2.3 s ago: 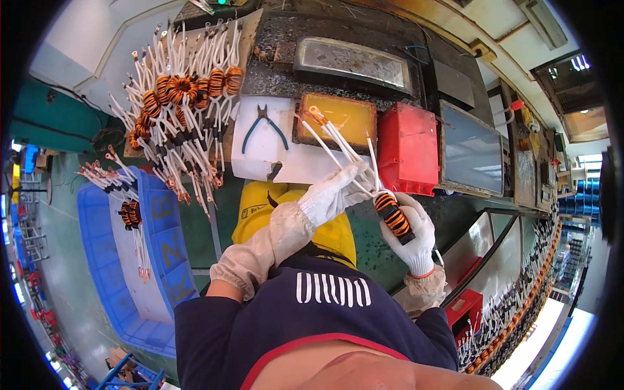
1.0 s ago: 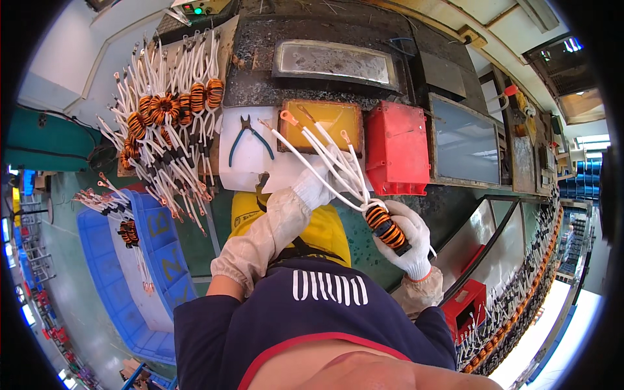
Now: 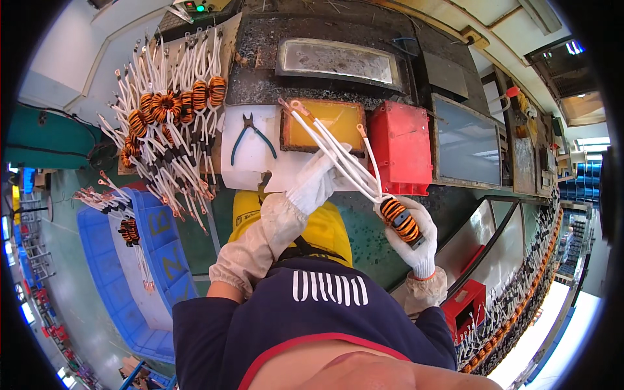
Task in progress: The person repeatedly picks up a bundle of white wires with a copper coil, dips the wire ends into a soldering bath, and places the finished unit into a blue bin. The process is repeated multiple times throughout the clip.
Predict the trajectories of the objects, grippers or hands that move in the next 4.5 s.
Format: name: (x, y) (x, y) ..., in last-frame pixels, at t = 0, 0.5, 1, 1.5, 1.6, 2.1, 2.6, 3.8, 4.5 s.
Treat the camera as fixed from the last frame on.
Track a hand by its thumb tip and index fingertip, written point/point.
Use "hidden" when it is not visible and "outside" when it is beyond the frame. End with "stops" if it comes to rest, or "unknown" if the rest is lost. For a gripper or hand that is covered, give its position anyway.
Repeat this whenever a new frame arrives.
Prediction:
copper coil with white wires: (400, 220) (391, 227) (398, 221) (397, 218) (396, 216) (393, 213) (392, 212) (364, 197) (376, 193)
left hand: (331, 149)/(345, 149) (337, 145)/(349, 154) (346, 158)/(367, 163) (351, 162)/(372, 167) (351, 161)/(372, 167) (348, 160)/(367, 168) (349, 161)/(366, 167) (330, 149)/(332, 154) (339, 127)/(358, 137)
right hand: (390, 231)/(398, 214) (386, 237)/(397, 217) (394, 230)/(405, 213) (393, 226)/(405, 213) (392, 225)/(404, 212) (388, 222)/(397, 207) (388, 222)/(397, 208) (363, 207)/(363, 191) (378, 206)/(377, 182)

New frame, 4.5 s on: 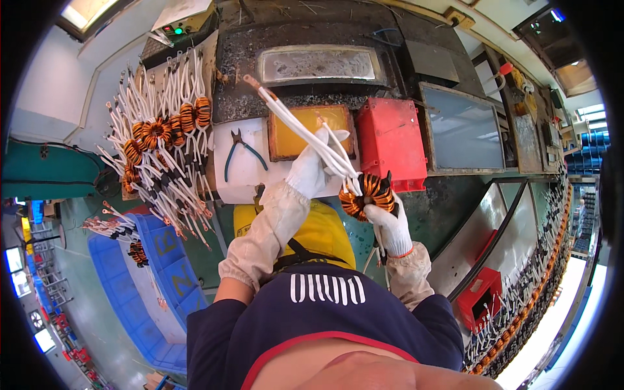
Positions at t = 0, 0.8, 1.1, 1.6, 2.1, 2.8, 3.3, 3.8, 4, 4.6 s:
copper coil with white wires: (367, 196) (399, 184) (398, 171) (398, 137) (390, 115) (384, 108) (380, 101) (379, 100) (380, 99) (382, 95)
left hand: (322, 133)/(343, 141) (333, 136)/(359, 143) (342, 113)/(365, 122) (353, 99)/(366, 104) (350, 86)/(362, 90) (346, 82)/(358, 87) (343, 78)/(355, 83) stops
right hand: (369, 209)/(367, 184) (389, 198)/(399, 180) (393, 182)/(402, 165) (396, 147)/(403, 131) (388, 126)/(393, 108) (383, 117)/(386, 99) (380, 111)/(382, 93) (379, 112)/(381, 93) (381, 111)/(383, 93) (382, 109)/(388, 92)

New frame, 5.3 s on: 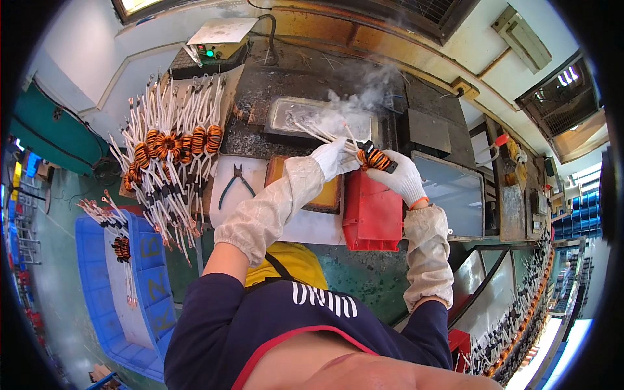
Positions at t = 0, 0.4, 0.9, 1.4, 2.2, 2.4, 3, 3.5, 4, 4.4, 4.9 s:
copper coil with white wires: (376, 159) (376, 159) (377, 159) (377, 158) (391, 169) (396, 174) (400, 196) (392, 170) (383, 158) stops
left hand: (343, 138)/(357, 143) (343, 138)/(357, 144) (344, 138)/(358, 144) (345, 138)/(358, 144) (359, 144)/(370, 151) (365, 148)/(374, 155) (372, 162)/(381, 173) (365, 192)/(365, 182) (359, 220)/(366, 207) stops
right hand: (371, 173)/(381, 155) (371, 173)/(382, 155) (372, 174)/(382, 155) (373, 174)/(383, 156) (387, 183)/(397, 165) (393, 188)/(402, 170) (396, 208)/(402, 192) (403, 170)/(394, 164) (394, 157)/(384, 150) stops

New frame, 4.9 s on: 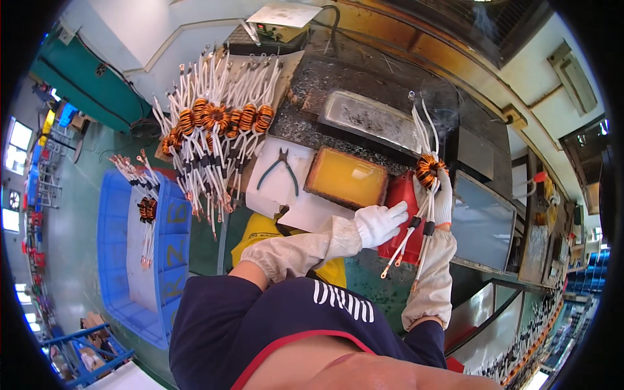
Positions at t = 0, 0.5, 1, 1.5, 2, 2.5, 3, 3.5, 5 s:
copper coil with white wires: (430, 171) (430, 170) (429, 171) (430, 173) (434, 177) (383, 150) (257, 146) (260, 154) (260, 159)
left hand: (394, 231)/(403, 216) (394, 232)/(403, 216) (393, 230)/(402, 216) (393, 230)/(402, 216) (403, 205)/(404, 198) (381, 148)/(387, 147) (266, 147)/(262, 135) (270, 159)/(255, 152) (268, 164)/(253, 156)
right hand: (443, 169)/(434, 164) (443, 170)/(435, 162) (442, 172)/(434, 167) (444, 173)/(435, 168) (449, 180)/(438, 168) (387, 169)/(387, 156) (406, 193)/(406, 186) (409, 197)/(408, 192) (411, 197)/(411, 192)

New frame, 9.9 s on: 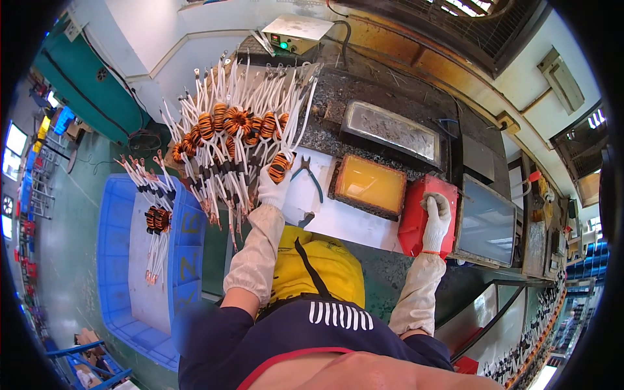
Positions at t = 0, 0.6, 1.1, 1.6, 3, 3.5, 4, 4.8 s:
copper coil with white wires: (278, 168) (278, 168) (278, 168) (278, 168) (277, 166) (278, 164) (279, 162) (281, 150)
left hand: (288, 172)/(271, 166) (288, 172)/(270, 165) (287, 172)/(271, 166) (287, 172)/(270, 165) (288, 169)/(270, 160) (289, 167)/(273, 157) (289, 170)/(274, 161) (289, 151)/(285, 144)

